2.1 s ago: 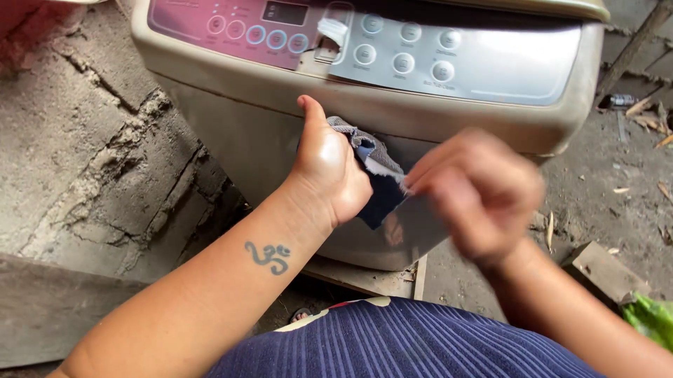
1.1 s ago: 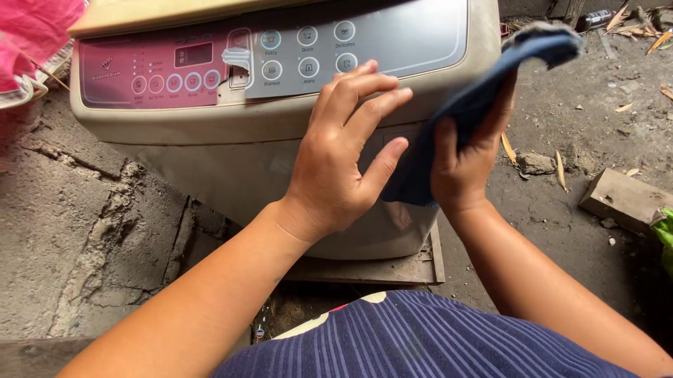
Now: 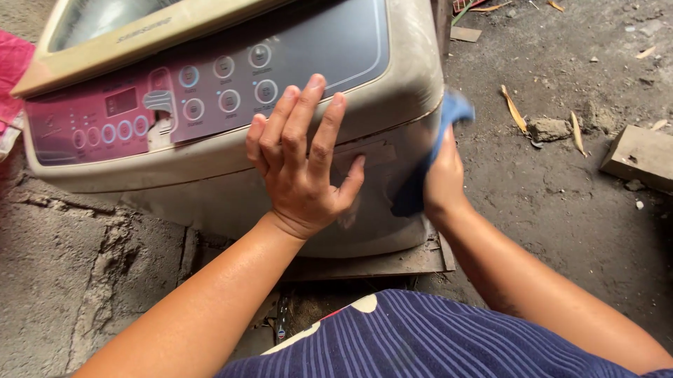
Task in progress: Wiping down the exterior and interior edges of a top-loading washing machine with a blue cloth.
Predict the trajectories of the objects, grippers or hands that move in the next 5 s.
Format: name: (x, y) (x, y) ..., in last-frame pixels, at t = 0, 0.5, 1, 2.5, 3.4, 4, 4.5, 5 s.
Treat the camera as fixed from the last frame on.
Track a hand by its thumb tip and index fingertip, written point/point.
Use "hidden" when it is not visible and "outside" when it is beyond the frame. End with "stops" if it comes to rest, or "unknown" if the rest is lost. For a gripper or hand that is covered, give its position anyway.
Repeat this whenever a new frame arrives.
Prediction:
blue cloth with grey underside: (433, 142) (418, 204) (391, 53) (404, 255) (458, 180) (451, 186) (383, 147) (392, 163)
left hand: (360, 152)/(340, 101) (348, 151)/(325, 105) (322, 195)/(293, 160) (317, 281)/(291, 254) (310, 272)/(288, 248) (314, 270)/(290, 239) (316, 284)/(292, 234) (314, 298)/(292, 236)
right hand: (451, 129)/(427, 111) (427, 159)/(405, 166) (362, 80)/(344, 87) (440, 224)/(411, 207) (410, 218)/(433, 168) (398, 219)/(430, 175) (387, 149)/(410, 93) (400, 107)/(397, 79)

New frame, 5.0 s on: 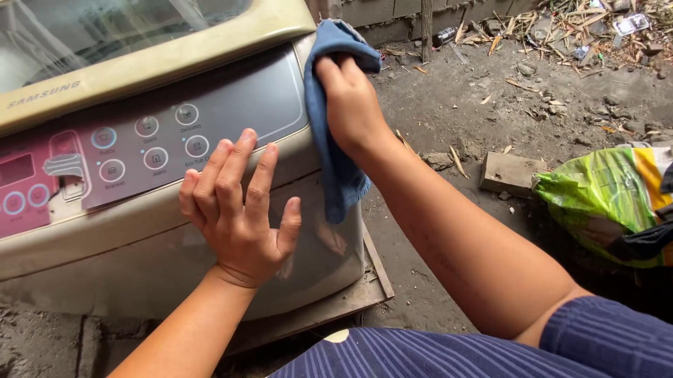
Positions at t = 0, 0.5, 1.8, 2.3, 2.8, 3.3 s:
blue cloth with grey underside: (328, 110) (322, 116) (331, 120) (354, 90) (343, 76) (318, 116)
left hand: (295, 194)/(271, 148) (293, 192)/(270, 147) (284, 191)/(266, 149) (284, 187)/(266, 147) (281, 190)/(263, 149) (281, 200)/(262, 150)
right hand: (325, 62)/(319, 56) (306, 49)/(315, 51) (296, 57)/(291, 47) outside/(289, 24) outside/(295, 19) (275, 19)/(286, 10)

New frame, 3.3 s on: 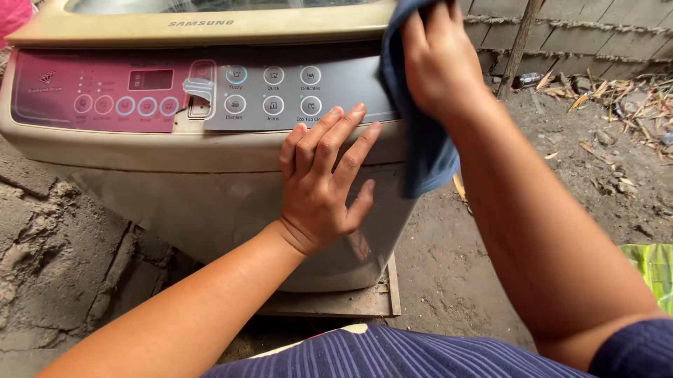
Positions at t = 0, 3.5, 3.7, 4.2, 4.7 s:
blue cloth with grey underside: (415, 116) (444, 17) (399, 106) (221, 98) (211, 118)
left hand: (368, 179)/(374, 127) (177, 76)/(149, 31) (167, 73)/(137, 25) (109, 77)/(106, 35) (7, 57)/(59, 33)
right hand: (416, 16)/(424, 11) outside (342, 56)/(361, 61) (187, 74)/(217, 76) (155, 92)/(179, 83)

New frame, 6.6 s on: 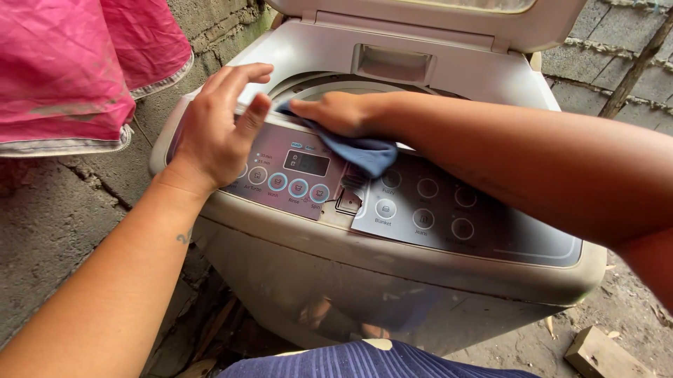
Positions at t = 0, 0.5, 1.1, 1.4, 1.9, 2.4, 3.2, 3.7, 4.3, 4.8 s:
blue cloth with grey underside: (352, 145) (405, 176) (357, 160) (486, 195) (315, 62) (248, 47) (330, 168) (370, 166) (497, 128) (486, 97)
left hand: (265, 99)/(266, 69) (383, 147)/(376, 130) (362, 148)/(354, 157) (475, 168)/(442, 162) outside/(347, 14) outside/(246, 5) (386, 133)/(371, 148) (430, 145)/(406, 163) (526, 83)/(494, 62) (532, 89)/(496, 53)
right hand: (297, 105)/(328, 137) (385, 148)/(373, 136) (459, 110)/(445, 113) (454, 115)/(443, 116) (470, 84)/(452, 85) (472, 82)/(455, 84) (464, 97)/(456, 99) (501, 82)/(491, 79) (536, 75)/(526, 65) (557, 68)/(554, 51)

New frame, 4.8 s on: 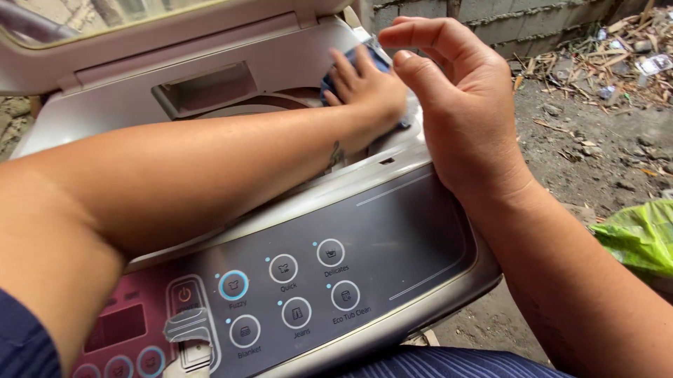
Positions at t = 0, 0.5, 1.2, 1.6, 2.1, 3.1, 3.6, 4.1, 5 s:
blue cloth with grey underside: (357, 84) (364, 80) (174, 201) outside (4, 160) outside outside (3, 170) outside
left hand: (396, 61)/(347, 35) (425, 85)/(407, 48) (183, 186)/(217, 194) (48, 223)/(59, 225) (36, 156)/outside outside outside outside outside
right hand: (401, 62)/(389, 43) (407, 54)/(388, 44) (398, 49)/(380, 46) (369, 70)/(352, 72) (295, 158)/(296, 146) (295, 173)/(300, 159) (292, 175)/(299, 163) (294, 181)/(301, 169) (286, 182)/(293, 169)

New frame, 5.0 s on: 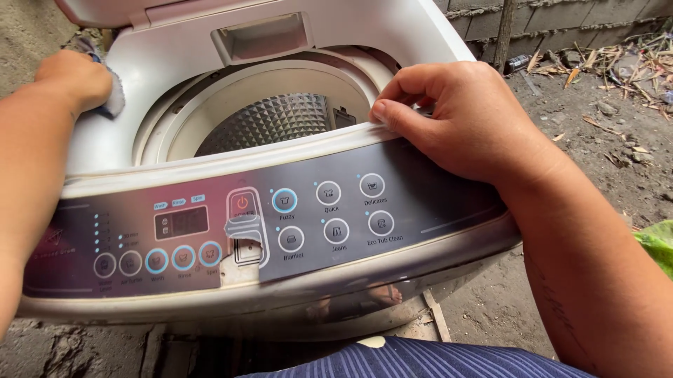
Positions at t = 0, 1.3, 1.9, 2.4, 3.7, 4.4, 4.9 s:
blue cloth with grey underside: (103, 86) (91, 142) (285, 114) (434, 95) (256, 134) (317, 149) (282, 151)
left hand: (92, 73)/(88, 68) (71, 136)/(67, 141) (347, 108)/(355, 104) (502, 127)/(522, 104) (292, 135)/(307, 100) (320, 164)/(339, 102) (293, 176)/(309, 105)
right hand: (379, 114)/(384, 107) (408, 108)/(412, 96) (473, 43)/(453, 54) (555, 3)/(496, 32) (431, 94)/(437, 86) (429, 106)/(434, 92) (419, 105)/(424, 94)

